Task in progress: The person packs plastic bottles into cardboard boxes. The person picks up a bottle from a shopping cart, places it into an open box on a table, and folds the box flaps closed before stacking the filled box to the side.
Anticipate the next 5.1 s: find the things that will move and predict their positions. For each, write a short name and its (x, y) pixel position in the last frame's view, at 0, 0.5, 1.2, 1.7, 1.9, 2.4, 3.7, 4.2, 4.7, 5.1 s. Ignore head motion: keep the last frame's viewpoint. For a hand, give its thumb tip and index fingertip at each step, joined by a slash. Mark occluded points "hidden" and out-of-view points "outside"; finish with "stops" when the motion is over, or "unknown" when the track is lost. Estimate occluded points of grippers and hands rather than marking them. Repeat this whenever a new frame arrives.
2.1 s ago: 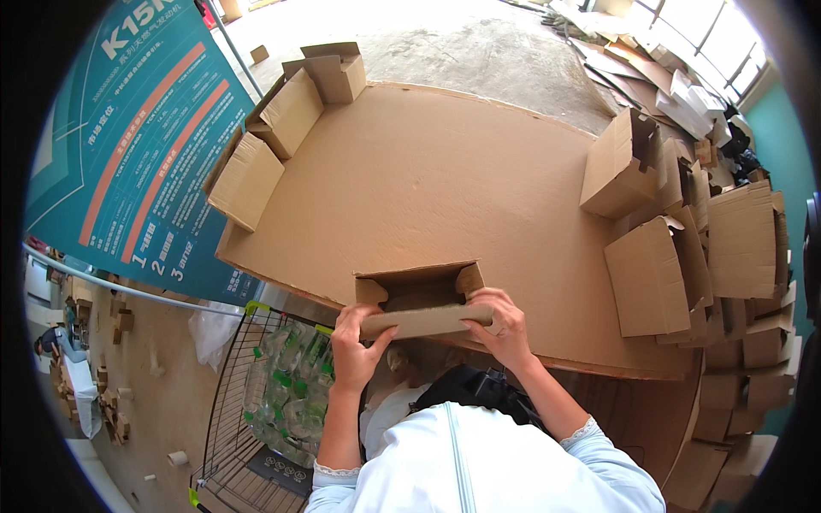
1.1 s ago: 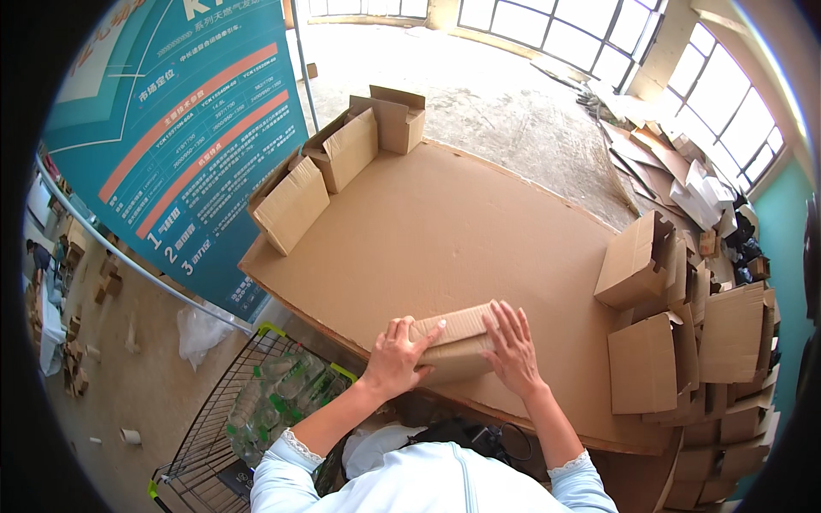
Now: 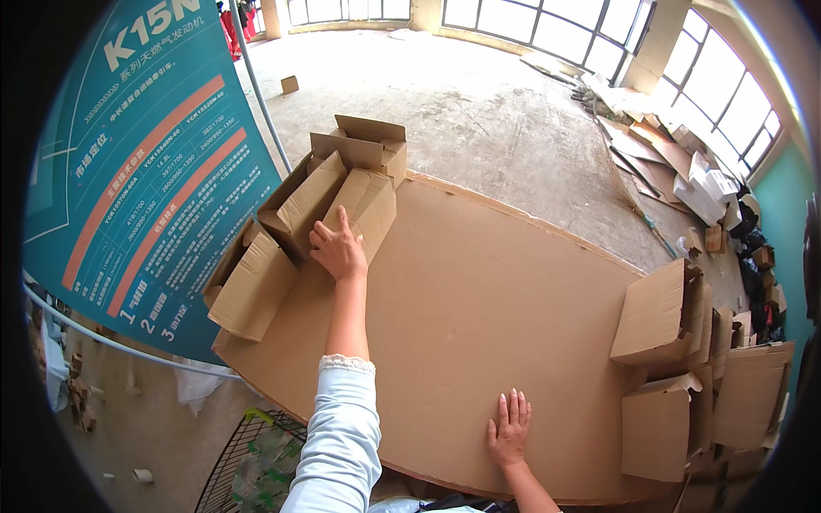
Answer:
brown cardboard box with notched flaps: (654, 314) (654, 314) (654, 314) (656, 307) (595, 333) (433, 433) (448, 461) (453, 483) (457, 476) (470, 454)
clear bottle with green cap and label: hidden hidden hidden hidden hidden hidden outside (468, 465) (464, 451) (458, 476)
left hand: (356, 238)/(339, 209) (349, 226)/(330, 197) (442, 431)/(452, 401) (450, 474)/(449, 455) (422, 489)/(416, 475) outside outside/(201, 502) (431, 484)/(446, 447) (437, 445)/(437, 442) (244, 491)/(244, 468)
right hand: (489, 424)/(503, 398) (489, 421)/(502, 396) (497, 405)/(512, 380) (635, 312)/(640, 313) (589, 360)/(592, 350) (493, 474)/(489, 470) outside outside outside (536, 504)/(537, 498)

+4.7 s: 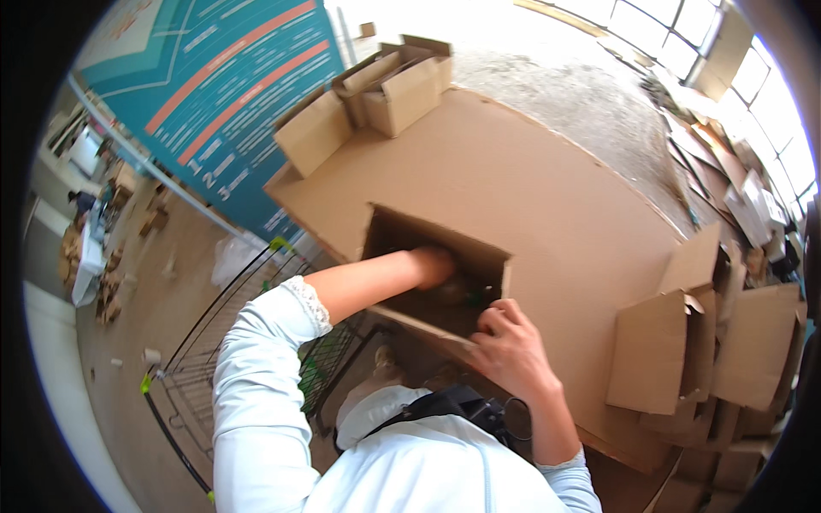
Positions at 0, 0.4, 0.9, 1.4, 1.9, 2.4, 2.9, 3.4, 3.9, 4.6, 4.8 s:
brown cardboard box with notched flaps: (432, 278) (448, 272) (454, 276) (441, 269) (436, 271) (430, 272) (426, 271) (441, 273) (439, 278) (449, 288) (451, 268)
clear bottle with green cap and label: (452, 292) (432, 275) (432, 275) (432, 275) (432, 275) (432, 275) (432, 275) (432, 275) hidden hidden hidden
clear bottle with green cap and label: hidden hidden hidden (302, 295) (225, 227) (451, 288) (443, 300) (434, 303) hidden hidden hidden
left hand: (429, 280)/(430, 281) (248, 238)/(258, 227) (314, 304)/(313, 289) (314, 308)/(296, 283) (202, 235)/(225, 194) (418, 306)/(445, 276) (425, 316)/(432, 308) (382, 319)/(374, 276) (399, 275)/(415, 209) (392, 312)/(448, 248) (394, 309)/(440, 244)
right hand: (477, 351)/(482, 350) (501, 340)/(503, 328) (498, 345)/(504, 333) (472, 340)/(483, 336) (460, 334)/(470, 330) (467, 339)/(475, 335) (460, 339)/(465, 322) (468, 339)/(502, 310) (479, 299)/(493, 244) (483, 349)/(506, 288) (512, 315)/(506, 256)

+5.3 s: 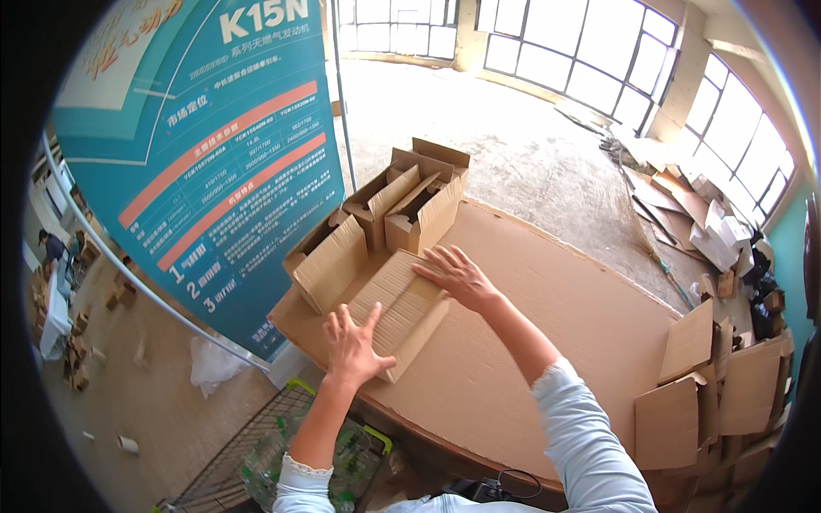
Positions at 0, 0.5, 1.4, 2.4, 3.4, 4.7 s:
brown cardboard box with notched flaps: (400, 312) (373, 281) (369, 272) stops
wide brown cardboard box: (673, 423) (673, 423) (673, 423) (515, 403) (498, 440) (514, 443)
clear bottle with green cap and label: hidden hidden hidden hidden (333, 428) (509, 435)
left hand: (392, 361)/(377, 304) (374, 314)/(353, 268) (388, 314)/(381, 285) (348, 478)/(345, 470) (358, 442)/(343, 425) (497, 459)/(502, 423)
right hand: (442, 289)/(414, 265) (401, 247)/(389, 226) (634, 469)/(656, 453) (552, 442)/(548, 436) (538, 488)/(528, 476) (527, 489)/(526, 486)

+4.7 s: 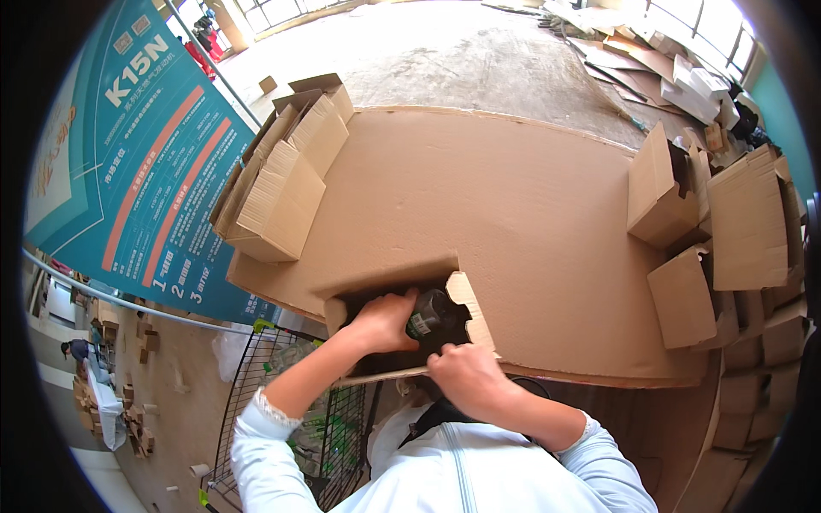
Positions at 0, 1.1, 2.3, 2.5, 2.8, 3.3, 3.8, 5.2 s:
wide brown cardboard box: (408, 321) (389, 314) (386, 319) (386, 320) (390, 316) (391, 311) (385, 315) (413, 326)
clear bottle with green cap and label: (430, 317) (398, 314) (398, 314) (398, 314) (398, 314) (398, 314) (398, 314) hidden
clear bottle with green cap and label: hidden hidden (214, 382) (209, 358) (392, 295) (425, 326) (395, 340) hidden
left hand: (415, 345)/(411, 303) (272, 407)/(263, 402) (209, 381)/(199, 373) (188, 372)/(188, 325) (396, 333)/(382, 277) (408, 353)/(407, 349) (318, 366)/(315, 323) (388, 371)/(376, 300)
right hand: (444, 376)/(444, 373) (451, 354)/(445, 347) (439, 365)/(433, 355) (433, 366)/(428, 354) (423, 366)/(428, 362) (418, 371)/(424, 368) (439, 360)/(458, 322) (470, 318)/(476, 294)

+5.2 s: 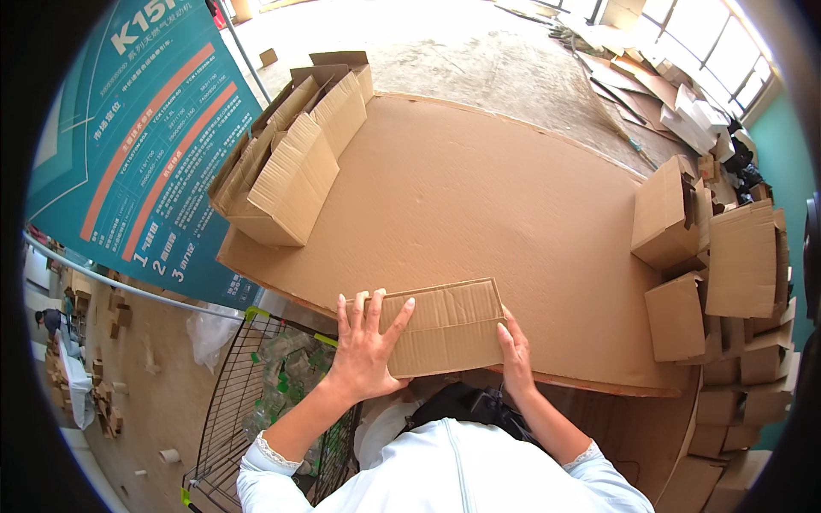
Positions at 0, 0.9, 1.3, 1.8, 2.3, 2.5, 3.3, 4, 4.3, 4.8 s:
wide brown cardboard box: (440, 328) (386, 139) (383, 103) stops
brown cardboard box with tabbed flaps: (668, 215) (668, 215) (668, 215) (668, 215) (668, 215) (668, 215) (509, 249) (461, 300) (464, 301) (469, 315)
left hand: (410, 373)/(410, 301) (399, 149)/(368, 119) (395, 109)/(366, 86) (389, 124)/(366, 91) (475, 349)/(477, 314) (418, 331)/(410, 300) (419, 334)/(407, 293) (283, 376)/(275, 366) (320, 388)/(312, 379) (353, 376)/(338, 361)
right hand: (499, 323)/(501, 299) (502, 274)/(511, 251) unknown

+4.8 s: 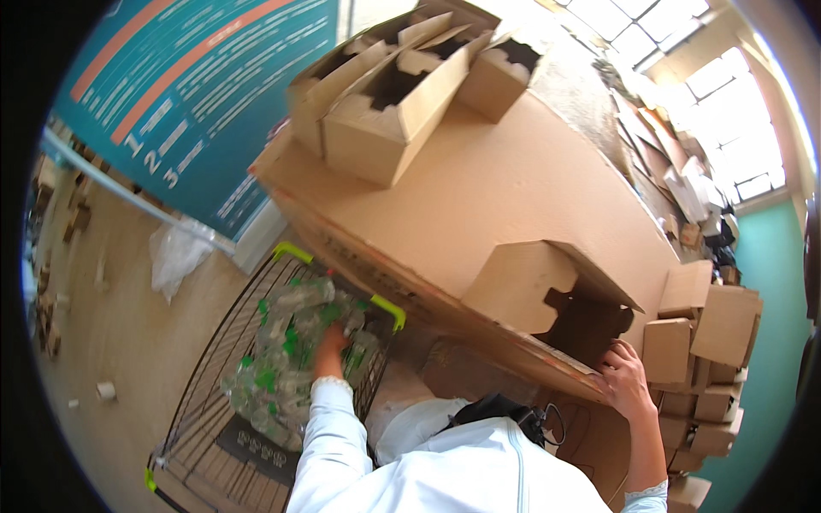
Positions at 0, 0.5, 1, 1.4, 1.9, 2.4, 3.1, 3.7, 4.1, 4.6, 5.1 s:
brown cardboard box with tabbed flaps: (554, 308) (546, 298) (551, 291) (567, 308) (567, 308) (566, 296) (559, 291) (565, 298) (569, 293) (558, 298) (556, 303)
clear bottle with green cap and label: (341, 323) (322, 327) (292, 339) (626, 281) (531, 301) (550, 300) (550, 300) (550, 300) hidden hidden hidden
left hand: (356, 340)/(337, 320) (337, 336)/(318, 333) (271, 342)/(287, 324) (625, 327)/(626, 261) (507, 301)/(511, 288) (555, 313)/(561, 284) (342, 360)/(324, 349) (325, 335)/(316, 328) (541, 299)/(536, 236) (535, 295)/(546, 247) (513, 330)/(569, 271)
right hand: (592, 379)/(599, 372) (589, 366)/(591, 363) (581, 355)/(585, 353) (586, 360)/(588, 357) (573, 365)/(580, 364) (585, 354)/(593, 354) (608, 351)/(613, 345) (589, 358)/(623, 325) (583, 326)/(624, 294) (582, 316)/(594, 290) (595, 312)/(597, 290)

